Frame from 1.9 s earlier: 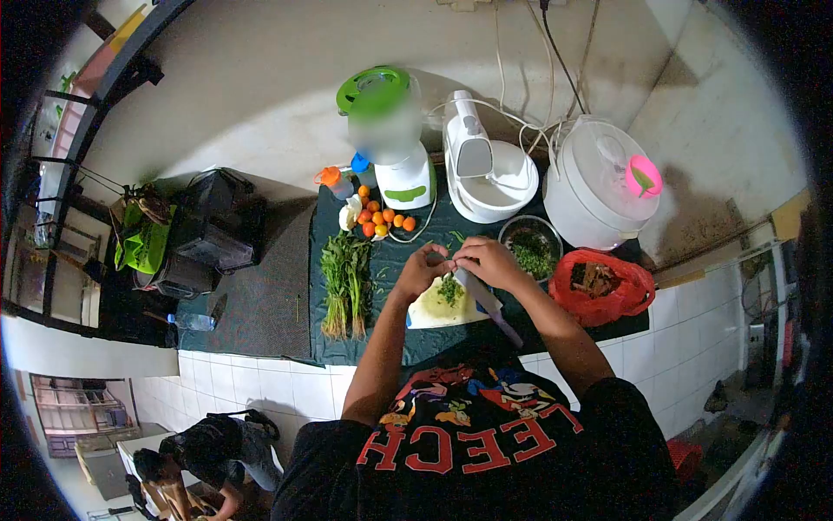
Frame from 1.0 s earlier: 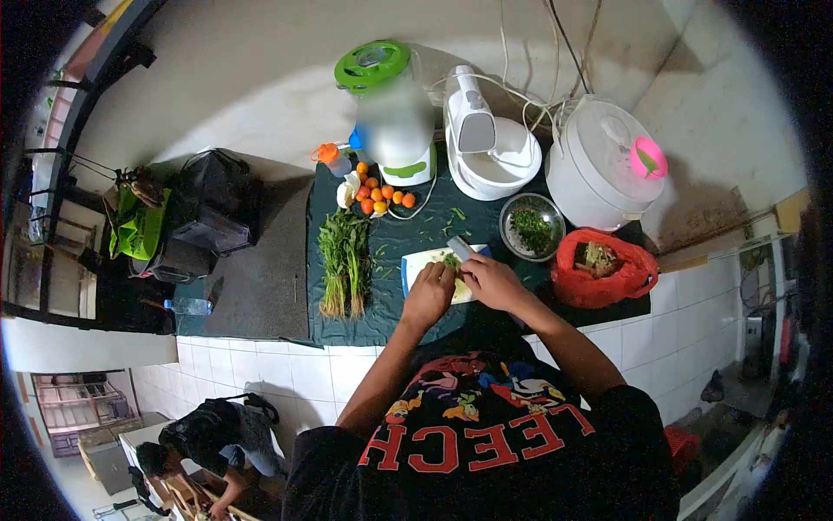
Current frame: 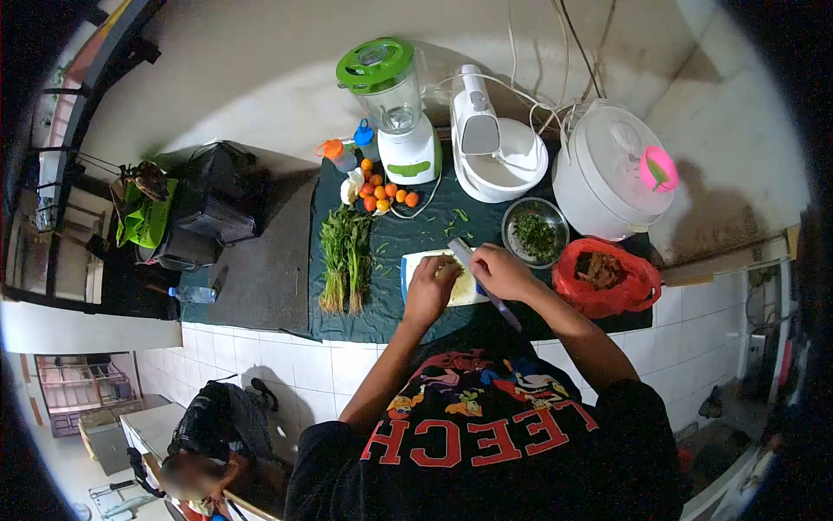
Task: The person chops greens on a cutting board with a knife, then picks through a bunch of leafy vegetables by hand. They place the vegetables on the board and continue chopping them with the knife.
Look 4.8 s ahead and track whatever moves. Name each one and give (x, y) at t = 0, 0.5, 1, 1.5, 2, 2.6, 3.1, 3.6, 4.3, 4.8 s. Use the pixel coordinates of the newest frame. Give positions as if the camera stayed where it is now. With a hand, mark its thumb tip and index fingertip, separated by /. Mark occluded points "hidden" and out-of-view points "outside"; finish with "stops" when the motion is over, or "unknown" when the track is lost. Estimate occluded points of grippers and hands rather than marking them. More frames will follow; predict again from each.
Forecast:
kitchen knife with purple handle: (474, 266) (477, 270) (484, 277) (497, 305) (491, 296) (483, 284) (486, 289) (472, 266) (474, 270) (484, 269)
small handful of leafy greens: (456, 264) (461, 269) (477, 264) (465, 252) (453, 246) (455, 253) (460, 261) (466, 272) (470, 293) (417, 288)
left hand: (455, 272)/(455, 264) (463, 273)/(465, 269) (472, 277)/(475, 265) (454, 245)/(467, 244) (442, 237)/(454, 232) (447, 253)/(451, 245) (458, 264)/(462, 258) (466, 270)/(471, 268) (466, 305)/(468, 292) (421, 283)/(423, 282)
right hand: (475, 263)/(477, 260) (482, 264)/(484, 261) (491, 259)/(493, 257) (474, 244)/(477, 244) (459, 251)/(464, 248) (461, 252)/(459, 240) (468, 260)/(468, 251) (479, 276)/(478, 269) (480, 296)/(480, 292) (500, 305)/(511, 294)

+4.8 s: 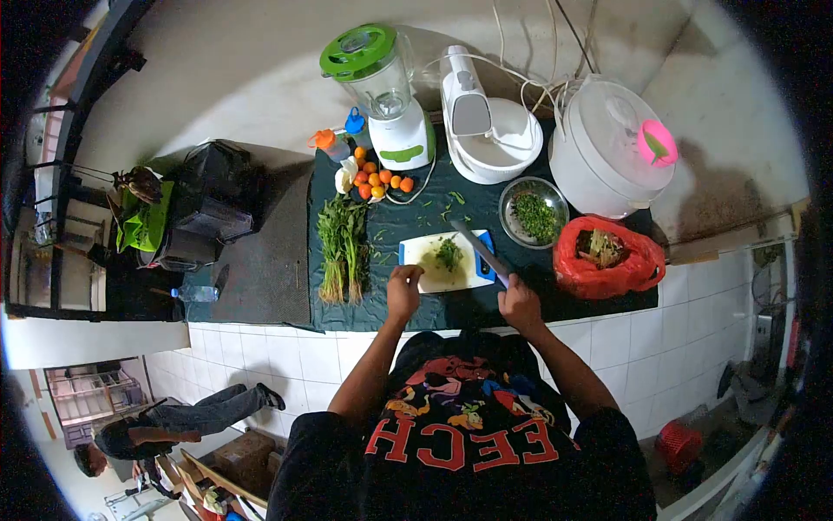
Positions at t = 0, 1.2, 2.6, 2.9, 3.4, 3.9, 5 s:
kitchen knife with purple handle: (483, 251) (452, 274) (442, 262) (440, 261) (437, 260) (436, 258) (433, 251)
small handful of leafy greens: (415, 274) (432, 260) (430, 259) stops
left hand: (419, 269)/(420, 268) (439, 264)/(438, 260) (437, 269)/(436, 259) (437, 269)/(436, 260) (435, 268)/(433, 262) stops
right hand: (500, 287)/(511, 276) (465, 312)/(469, 296) (449, 294)/(454, 281) (447, 294)/(452, 277) (445, 296)/(450, 279) (446, 295)/(450, 280) (441, 290)/(444, 272)

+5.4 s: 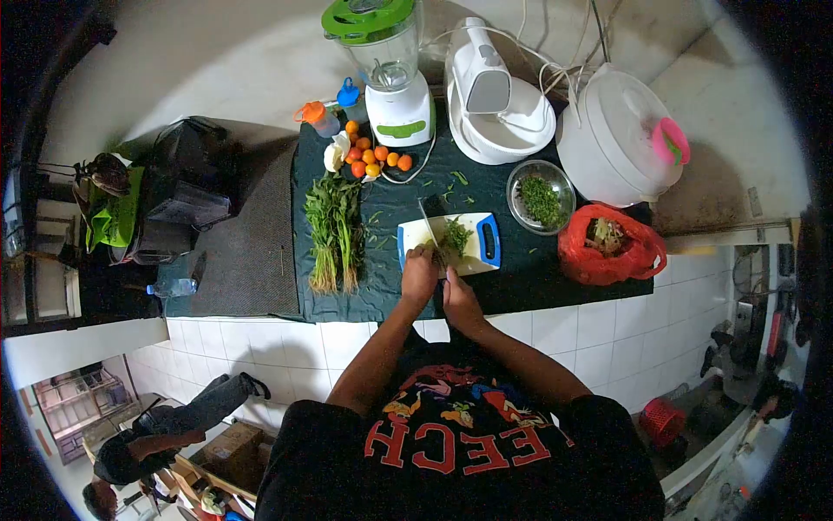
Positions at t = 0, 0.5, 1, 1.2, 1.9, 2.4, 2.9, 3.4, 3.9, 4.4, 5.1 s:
kitchen knife with purple handle: (435, 234) (463, 238) (519, 234) (516, 227) (507, 206) (516, 225) stops
small handful of leafy greens: (429, 246) (438, 240) (461, 183) (464, 174) (456, 181) (457, 218) (460, 247) stops
left hand: (436, 254)/(433, 249) (442, 242)/(445, 237) (460, 189)/(467, 184) (462, 181)/(470, 177) (455, 178)/(455, 173) (449, 222)/(451, 221) (458, 250)/(455, 246) (455, 248)/(456, 243) (454, 243)/(456, 234) stops
right hand: (447, 281)/(449, 262) (475, 275)/(477, 259) (527, 279)/(533, 258) (524, 272)/(530, 251) (503, 244)/(507, 237) (465, 222)/(456, 202) (471, 251)/(469, 242) (468, 243)/(468, 240) (474, 238)/(468, 241) (473, 238)/(472, 243) (470, 251)/(472, 250)

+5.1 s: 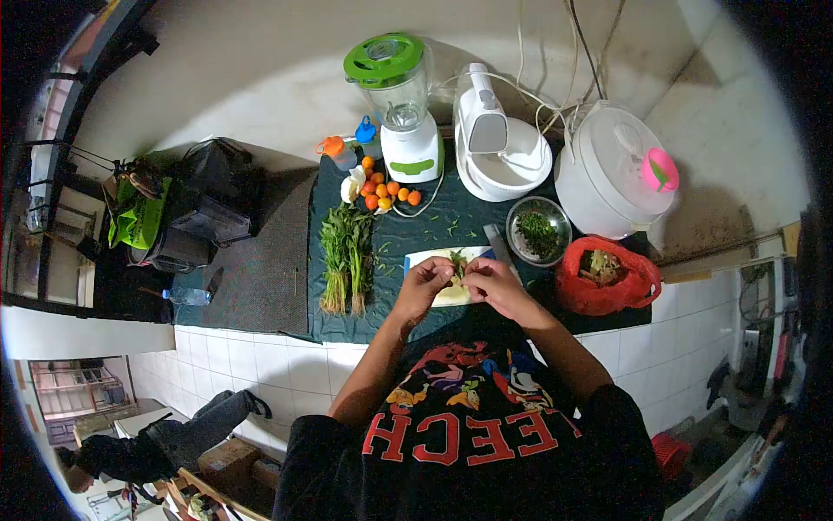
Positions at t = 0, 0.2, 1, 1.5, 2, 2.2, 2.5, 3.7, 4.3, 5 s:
small handful of leafy greens: (458, 268) (458, 269) (454, 269) (452, 269) (451, 270) (452, 269) (453, 269) (456, 280) (458, 283) (429, 280)
left hand: (449, 266)/(453, 265) (449, 265)/(453, 264) (445, 263)/(447, 259) (445, 264)/(447, 259) (445, 265)/(444, 260) (445, 265)/(443, 258) (444, 265)/(442, 256) (450, 286)/(451, 277) (454, 289)/(452, 280) (432, 282)/(433, 280)
right hand: (465, 276)/(468, 275) (465, 275)/(467, 276) (461, 276)/(460, 271) (458, 274)/(458, 265) (458, 274)/(457, 265) (459, 274)/(458, 266) (464, 271)/(464, 265) (458, 281)/(459, 287) (464, 283)/(464, 288) (506, 302)/(514, 284)

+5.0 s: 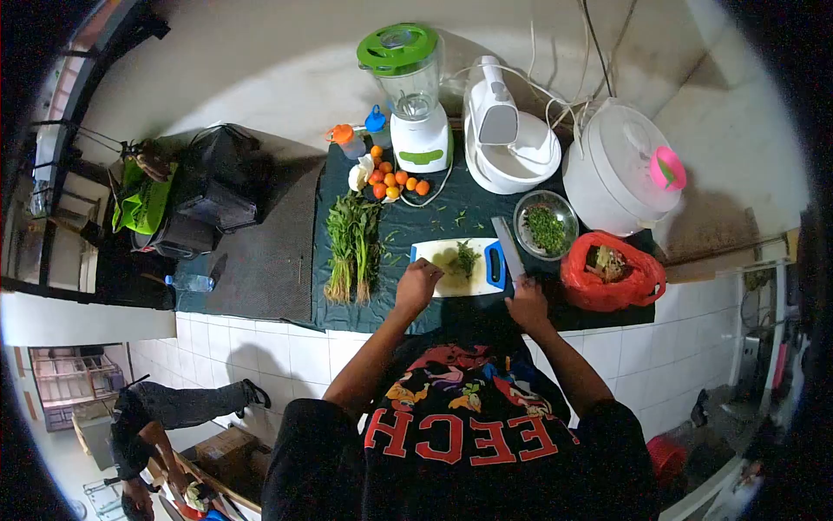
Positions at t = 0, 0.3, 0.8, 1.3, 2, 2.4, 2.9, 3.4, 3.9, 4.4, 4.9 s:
kitchen knife with purple handle: (509, 251) (510, 249) (458, 283) (465, 275) (464, 262) (458, 270) (455, 267) (453, 267) (448, 259) (444, 257) (443, 254)
right hand: (512, 295)/(520, 277) (515, 288)/(523, 273) (476, 321)/(477, 306) (478, 316)/(482, 299) (475, 301)/(479, 284) (470, 311)/(473, 296) (466, 308)/(469, 293) (463, 306)/(467, 290) (461, 301)/(465, 282) (456, 300)/(461, 281) (453, 297)/(458, 283)

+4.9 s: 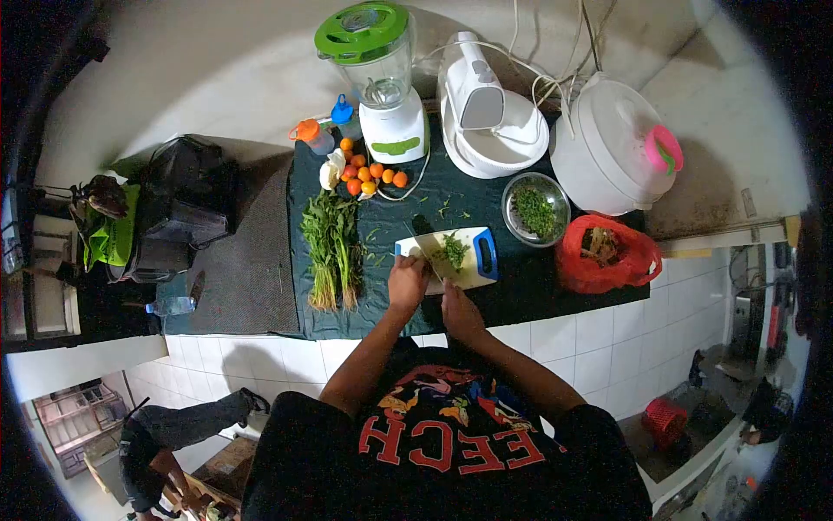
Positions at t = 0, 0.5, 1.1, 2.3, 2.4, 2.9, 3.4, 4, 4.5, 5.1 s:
kitchen knife with purple handle: (431, 253) (428, 249) (426, 254) (464, 247) (462, 246) (470, 259) (501, 270) (552, 220) (553, 230) (535, 233)
white and blue cutting board: (446, 260) (446, 260) (446, 260) (446, 261) (447, 259) (448, 256) (489, 240) (499, 232) (508, 240) (485, 250)
left hand: (427, 267)/(422, 264) (425, 269)/(425, 259) (424, 270)/(421, 262) (405, 282)/(396, 281) (407, 282)/(397, 280) (407, 271)/(399, 266) (449, 217)/(437, 210) (465, 205)/(451, 200) (473, 218)/(459, 209) (439, 252)/(427, 241)
right hand: (445, 296)/(448, 279) (442, 295)/(445, 275) (443, 297)/(446, 280) (496, 269)/(502, 257) (494, 270)/(499, 257) (505, 286)/(514, 280) (538, 293)/(545, 299) (570, 254)/(573, 260) (561, 261)/(566, 268) (552, 269)/(563, 268)

